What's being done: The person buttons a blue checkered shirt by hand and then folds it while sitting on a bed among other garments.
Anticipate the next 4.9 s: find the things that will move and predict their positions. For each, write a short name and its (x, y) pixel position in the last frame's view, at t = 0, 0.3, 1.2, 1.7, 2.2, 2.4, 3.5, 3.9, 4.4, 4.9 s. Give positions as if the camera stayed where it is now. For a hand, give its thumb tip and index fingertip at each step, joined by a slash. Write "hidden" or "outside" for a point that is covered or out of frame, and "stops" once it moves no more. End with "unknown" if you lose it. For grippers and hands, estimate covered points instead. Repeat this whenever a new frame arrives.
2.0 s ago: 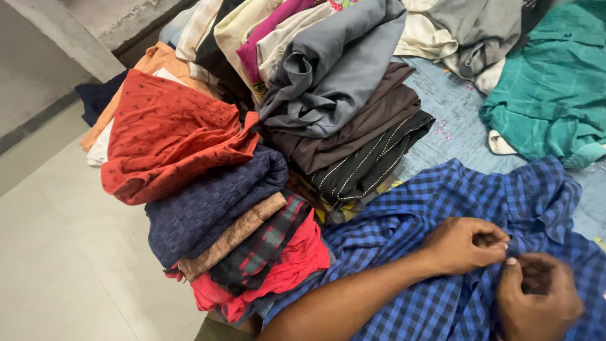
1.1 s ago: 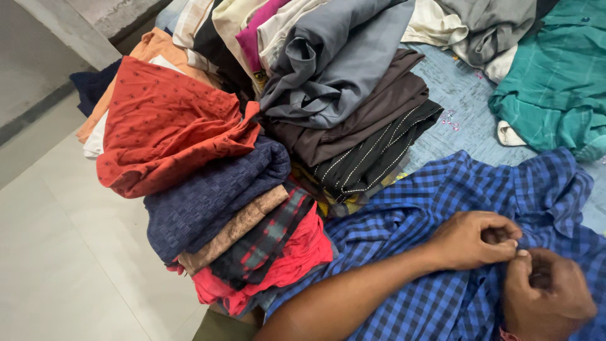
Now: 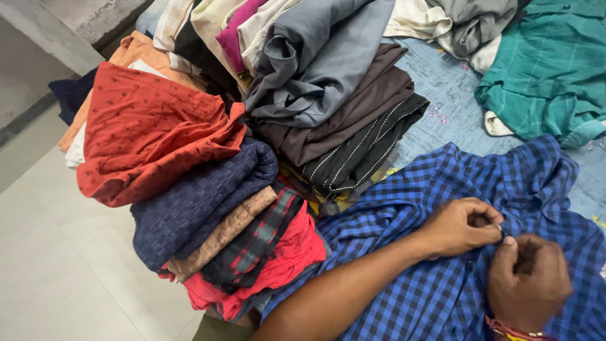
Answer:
blue checkered shirt: (459, 277) (459, 281) (478, 292) (474, 298) (482, 325) stops
stack of folded red, navy and slate-blue clothes: (204, 201) (204, 201) (204, 201) (204, 201) (204, 201) (204, 201) (215, 204) (201, 192) (215, 174) (203, 163)
left hand: (498, 234)/(495, 228) (500, 234)/(500, 231) (514, 238)/(510, 235) (513, 240)/(509, 234) (463, 340)/(484, 308) outside/(388, 340) (197, 195)/(135, 110) (180, 181)/(138, 115) (176, 166)/(123, 103) (169, 165)/(130, 102)
right hand: (515, 247)/(520, 255) (510, 243)/(518, 245) (522, 243)/(527, 241) (524, 243)/(529, 241) (482, 316)/(514, 293) outside/(413, 324) (261, 265)/(285, 244) (295, 267)/(297, 237) (275, 242)/(274, 221) (245, 203)/(246, 188)

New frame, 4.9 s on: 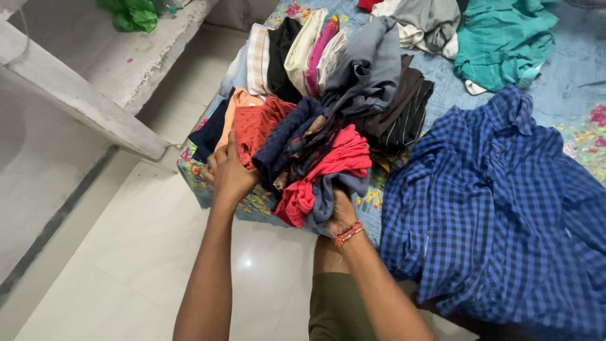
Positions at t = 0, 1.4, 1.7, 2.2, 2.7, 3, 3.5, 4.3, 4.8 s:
stack of folded red, navy and slate-blue clothes: (294, 156) (318, 153) (329, 146) (315, 154) (305, 153) (305, 157) (285, 158) (294, 156) (302, 154)
left hand: (263, 168)/(230, 130) (302, 177)/(290, 135) (300, 178)/(286, 136) (281, 178)/(289, 166) (265, 171)/(273, 160) (268, 181)/(272, 171) (251, 206)/(230, 195) (255, 178)/(240, 161) (297, 134)/(285, 121)
right hand: (322, 178)/(316, 171) (343, 183)/(323, 180) (369, 173)/(351, 170) (293, 156)/(334, 143) (280, 153)/(307, 109) (273, 149)/(295, 109) (313, 143)/(317, 109) (340, 156)/(351, 133) (413, 157)/(413, 150)

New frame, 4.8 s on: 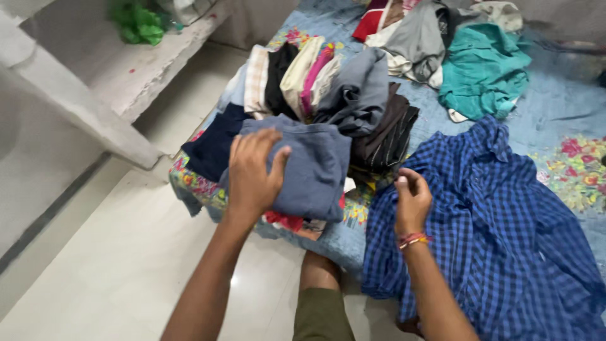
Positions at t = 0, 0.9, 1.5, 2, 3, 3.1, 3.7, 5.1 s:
stack of folded grey, brown and striped clothes: (360, 99) (363, 111) (366, 111) (358, 115) (386, 78) (392, 67) (375, 102) (356, 103)
white folded garment: hidden hidden hidden hidden (437, 38) (439, 14) (395, 65) (378, 75)
left hand: (289, 150)/(279, 137) (362, 93)/(326, 87) (364, 90)/(339, 81) (315, 82)/(292, 72) (338, 76)/(347, 77) (344, 74)/(357, 79) (367, 101)/(380, 104) (320, 75)/(305, 82)
right hand: (399, 177)/(398, 170) (409, 154)/(382, 155) (394, 147)/(377, 137) (391, 150)/(371, 140) (442, 80)/(419, 84) (448, 53)/(424, 61) (367, 69)/(398, 53) (378, 83)/(384, 62)

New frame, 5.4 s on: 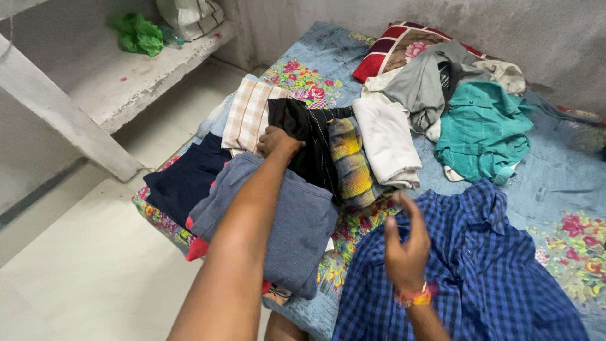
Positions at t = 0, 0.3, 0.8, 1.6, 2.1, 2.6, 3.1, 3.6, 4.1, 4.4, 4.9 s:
stack of folded red, navy and slate-blue clothes: (279, 229) (279, 229) (279, 229) (279, 229) (272, 227) (254, 225) (259, 231) (254, 241) stops
stack of folded grey, brown and striped clothes: (352, 159) (352, 159) (352, 159) (352, 159) (352, 159) (352, 159) (352, 159) (356, 162) (338, 162) (334, 153) (293, 149)
black folded garment: (295, 128) (295, 126) (262, 97) (245, 118) (229, 117) stops
white folded garment: (388, 142) (388, 142) (388, 142) (388, 142) (388, 142) (388, 142) (388, 142) (386, 142) (371, 145) (371, 138) (331, 137)
left hand: (302, 142)/(266, 128) (295, 143)/(277, 132) (241, 90)/(248, 74) (246, 93)/(237, 74) (250, 228)/(242, 184) (230, 222)/(227, 186) (247, 206)/(243, 171) (370, 148)/(310, 117) (345, 141)/(299, 129) (344, 126)/(314, 112) (302, 123)/(302, 116)
right hand: (388, 216)/(400, 195) (392, 264)/(404, 244) (398, 300)/(411, 281) (386, 313)/(401, 292) (307, 236)/(298, 231) (277, 229)/(318, 230) (380, 234)/(385, 223) (410, 144)/(402, 152) (389, 148)/(387, 154) (383, 147)/(367, 155) (338, 149)/(352, 154)

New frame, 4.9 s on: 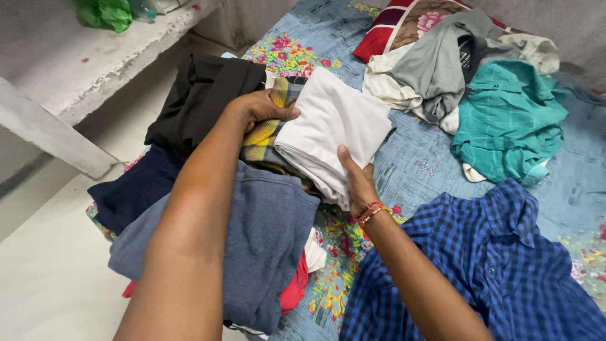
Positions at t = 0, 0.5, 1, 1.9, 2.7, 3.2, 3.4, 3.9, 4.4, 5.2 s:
blue checkered shirt: (478, 279) (478, 279) (478, 279) (478, 279) (478, 279) (478, 279) (478, 279) outside (445, 328) (461, 331)
stack of folded grey, brown and striped clothes: (289, 147) (354, 161) stops
white folded garment: (333, 133) (345, 136) (353, 134) (292, 122) (304, 124) (296, 140) stops
left hand: (299, 117)/(300, 108) (311, 111)/(292, 81) (334, 120)/(308, 104) (264, 117)/(243, 111) (280, 125)/(261, 114) (395, 262)/(400, 233) outside/(398, 327) (356, 306)/(365, 293) (485, 311)/(485, 296) (502, 316)/(499, 299)
right hand: (341, 149)/(358, 152) (378, 188)/(408, 168) (381, 313)/(408, 282) (372, 333)/(397, 301) outside/(385, 307) outside outside outside (488, 313)/(497, 311) (535, 321)/(535, 311)

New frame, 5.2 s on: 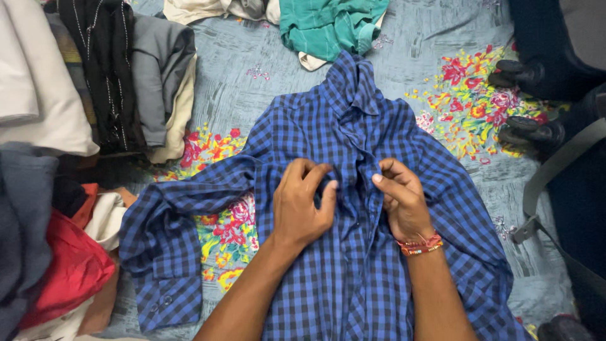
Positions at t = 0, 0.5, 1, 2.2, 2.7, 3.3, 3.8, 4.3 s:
left hand: (334, 186)/(329, 170) (345, 187)/(340, 171) (330, 184)/(343, 167) (362, 178)/(360, 172) (362, 178)/(360, 170) (357, 176)/(359, 170) (359, 174)/(357, 168) (354, 173)/(349, 162)
right hand: (379, 176)/(379, 166) (370, 184)/(367, 172) (352, 173)/(358, 165) (372, 178)/(367, 164) (370, 172)/(371, 158) (370, 174)/(365, 163) (363, 178)/(364, 160) (360, 173)/(368, 159)

